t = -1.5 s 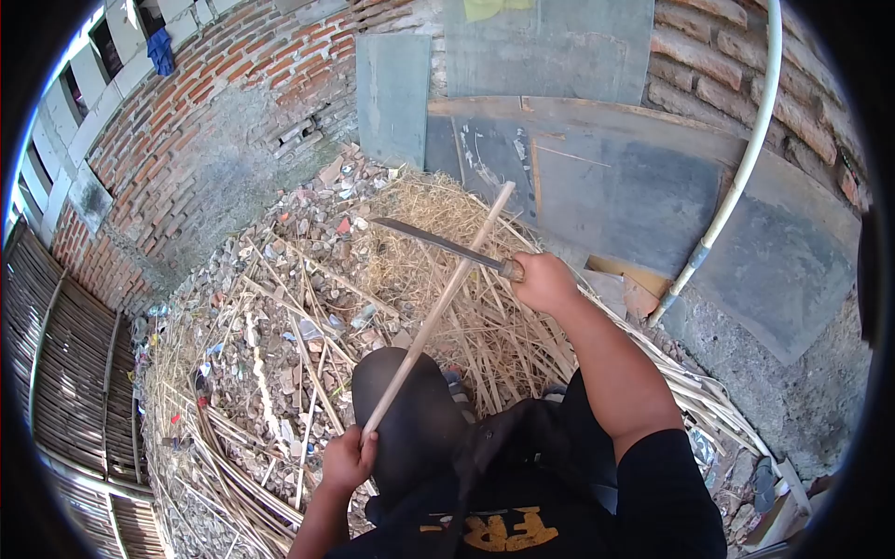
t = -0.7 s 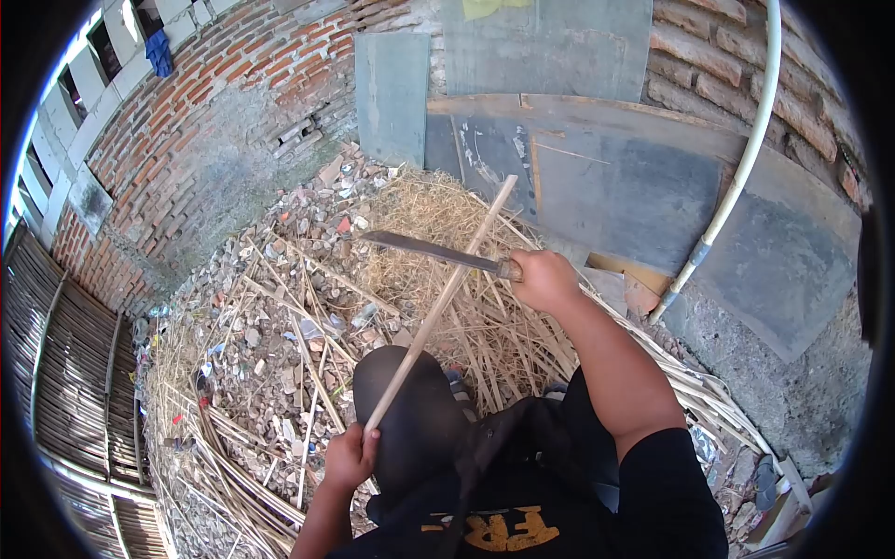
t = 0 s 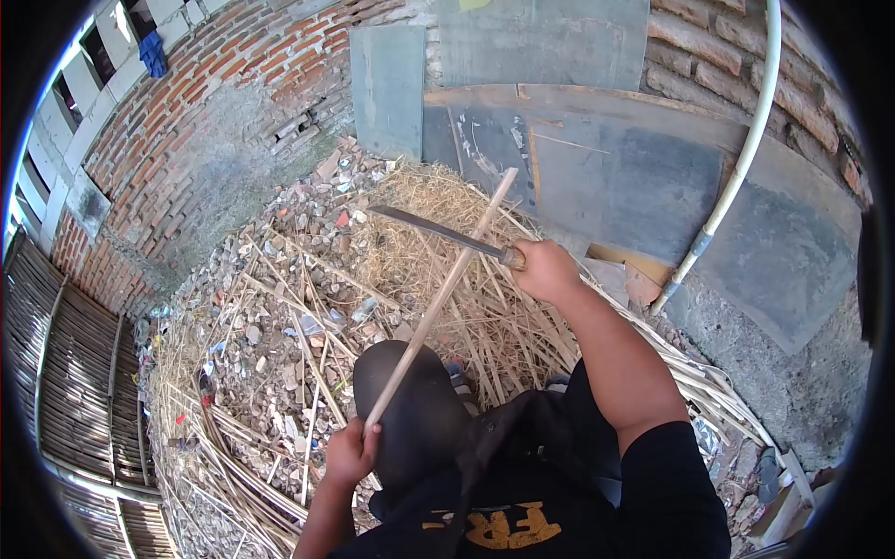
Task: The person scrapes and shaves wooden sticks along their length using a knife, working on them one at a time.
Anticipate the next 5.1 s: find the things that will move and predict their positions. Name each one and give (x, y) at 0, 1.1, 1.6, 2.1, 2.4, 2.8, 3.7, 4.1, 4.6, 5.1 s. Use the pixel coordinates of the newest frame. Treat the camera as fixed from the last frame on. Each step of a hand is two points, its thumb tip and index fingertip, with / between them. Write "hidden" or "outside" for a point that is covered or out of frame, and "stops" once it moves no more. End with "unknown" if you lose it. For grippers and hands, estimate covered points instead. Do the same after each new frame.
long knife with wooden handle: (450, 235) (421, 289) (443, 242) (470, 200) (430, 268) (425, 279) (430, 269) (426, 267) (426, 267) (420, 280)
right hand: (519, 272)/(517, 257) (505, 292)/(500, 281) (519, 272)/(517, 259) (524, 252)/(524, 236) (509, 283)/(507, 270) (505, 295)/(502, 281) (508, 291)/(502, 275) (505, 292)/(498, 274) (504, 294)/(498, 275) (502, 297)/(499, 284)

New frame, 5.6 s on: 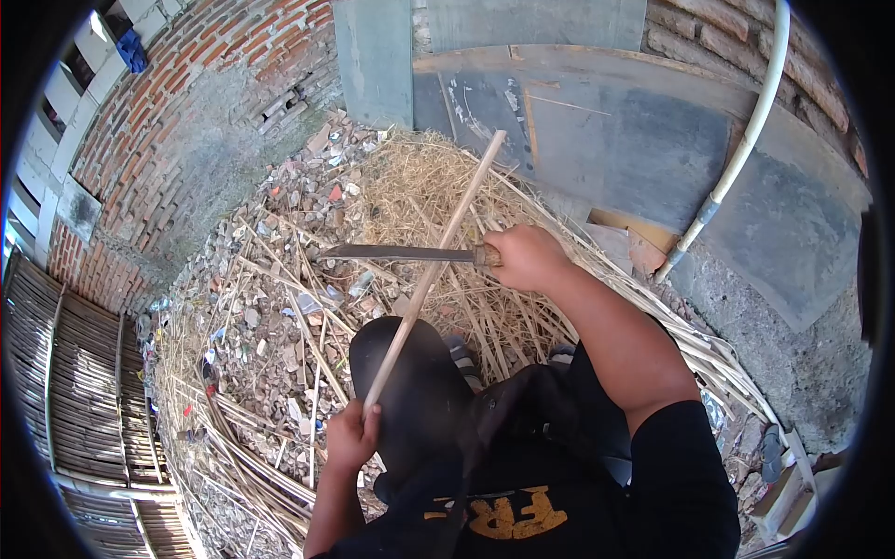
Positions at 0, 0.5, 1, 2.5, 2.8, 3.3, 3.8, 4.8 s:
long knife with wooden handle: (413, 253) (425, 219) (430, 213) (418, 248) (484, 164) (405, 284) (412, 265) (457, 182)
right hand: (501, 268)/(497, 257) (505, 251)/(503, 237) (500, 249)/(501, 238) (505, 262)/(501, 251) (528, 215)/(527, 201) (492, 267)/(491, 260) (501, 270)/(495, 258) (512, 234)/(506, 216)

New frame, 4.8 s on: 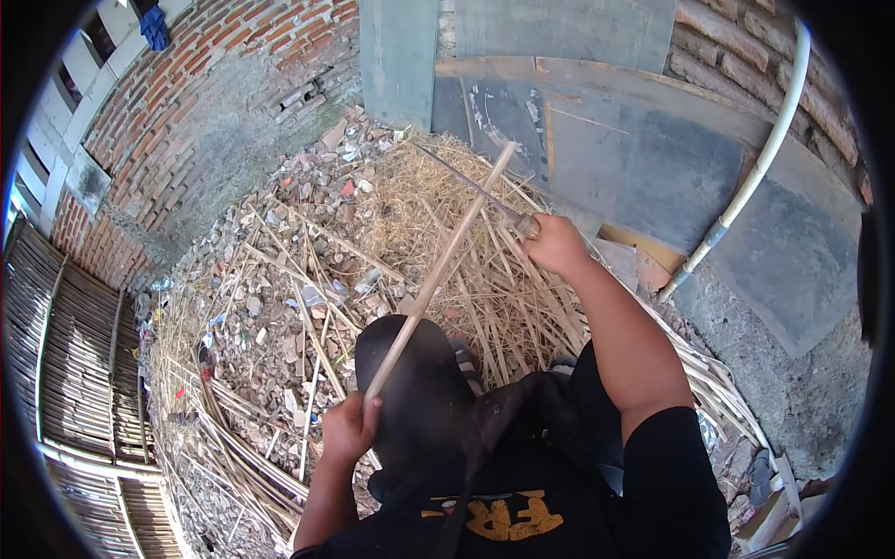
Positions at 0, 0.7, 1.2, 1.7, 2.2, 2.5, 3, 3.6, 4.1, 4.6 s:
long knife with wooden handle: (477, 187) (477, 188) (419, 281) (425, 290) (417, 294) (410, 326) (427, 298) (428, 288) (420, 262) (442, 239)
flat wooden stick: (436, 275) (438, 273) (437, 267) (439, 278) (427, 265) (423, 256) (432, 263) (453, 260) (436, 262) (440, 267)
left hand: (376, 399)/(361, 414) (375, 399)/(360, 413) (378, 397)/(361, 411) (380, 410)/(359, 421) (380, 407)/(362, 417) (380, 403)/(361, 414) (375, 405)/(361, 422) (378, 379)/(366, 395) stops
right hand: (527, 242)/(522, 225) (530, 241)/(530, 228) (506, 287)/(499, 273) (512, 291)/(505, 274) (507, 297)/(501, 281) (499, 306)/(490, 296) (517, 295)/(506, 279) (514, 287)/(508, 275) (487, 290)/(492, 278) (508, 271)/(510, 262)

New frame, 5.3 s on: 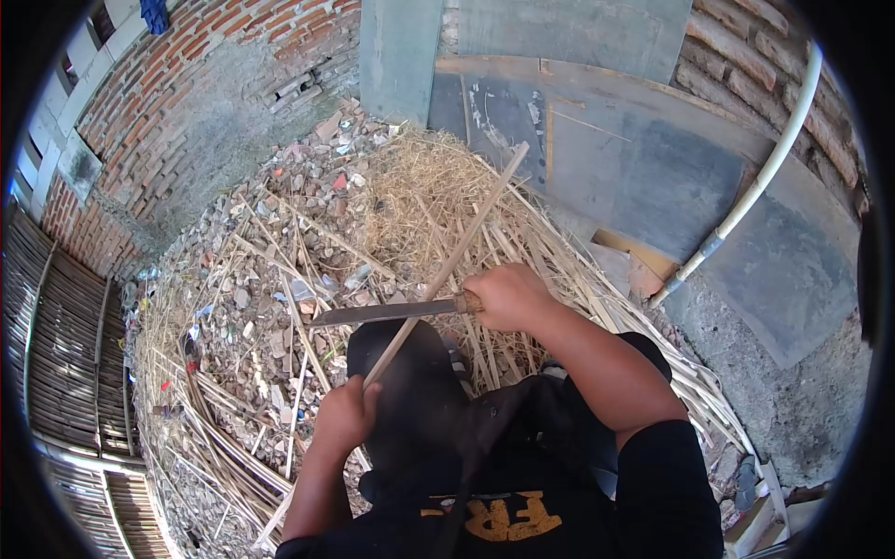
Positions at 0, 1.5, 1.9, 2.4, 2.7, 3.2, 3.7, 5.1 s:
long knife with wooden handle: (400, 310) (453, 224) (417, 282) (457, 221) (429, 254) stops
right hand: (486, 306)/(485, 297) (517, 267)/(515, 257) (499, 297)/(498, 286) (520, 267)/(520, 254) (505, 284)/(502, 273) stops

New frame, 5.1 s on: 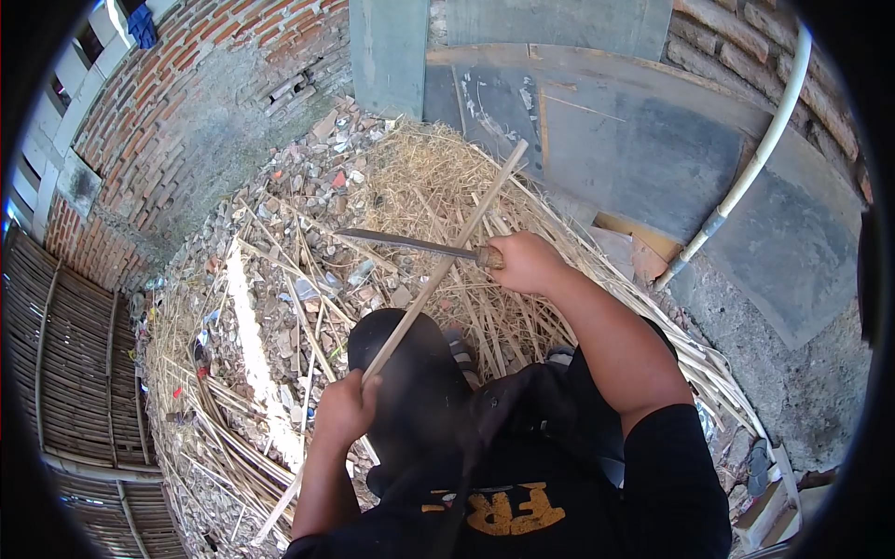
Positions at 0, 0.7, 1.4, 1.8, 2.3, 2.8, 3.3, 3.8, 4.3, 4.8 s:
long knife with wooden handle: (425, 246) (423, 245) (422, 244) (422, 244) (417, 260) (407, 284) (410, 295) (415, 278) stops
right hand: (495, 271)/(497, 261) (497, 272)/(497, 263) (490, 275)/(493, 261) (494, 273)/(494, 265) (503, 272)/(503, 259) (493, 283)/(487, 273) (499, 290)/(498, 282) (505, 281)/(503, 271) stops

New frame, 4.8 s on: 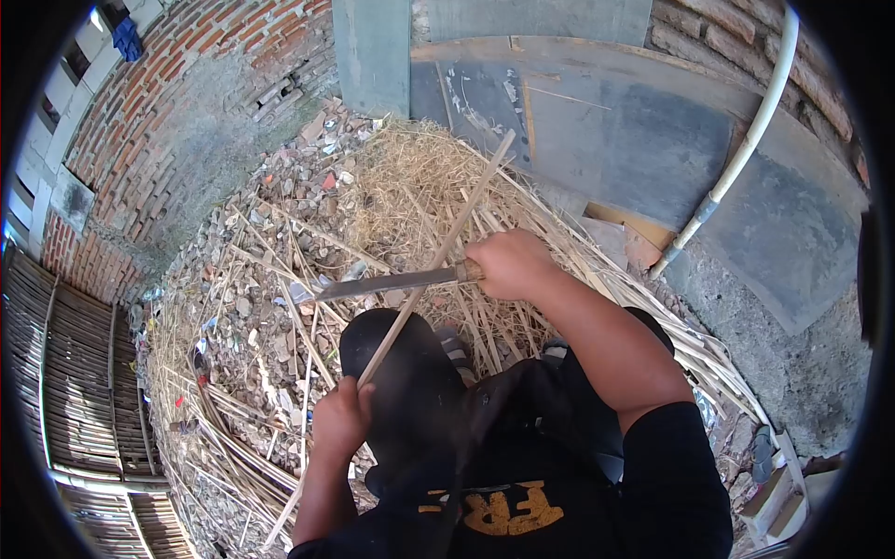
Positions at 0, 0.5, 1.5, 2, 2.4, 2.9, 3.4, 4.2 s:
long knife with wooden handle: (400, 281) (404, 263) (435, 197) (451, 185) (418, 258) (418, 245) (442, 186) (421, 244)
flat wooden stick: (438, 260) (436, 257) (421, 267) (423, 265) (416, 260) (423, 259) (423, 253) (432, 256)
left hand: (369, 386)/(353, 394) (371, 387)/(355, 395) (358, 409)/(343, 414) (359, 406)/(347, 408) (357, 405)/(349, 405) (351, 404)/(351, 410) stops
right hand: (490, 276)/(484, 267) (493, 273)/(488, 263) (512, 234)/(510, 222) (519, 228)/(516, 212) (511, 257)/(502, 242) (512, 249)/(504, 236) (524, 227)/(519, 212) (517, 243)/(511, 229)

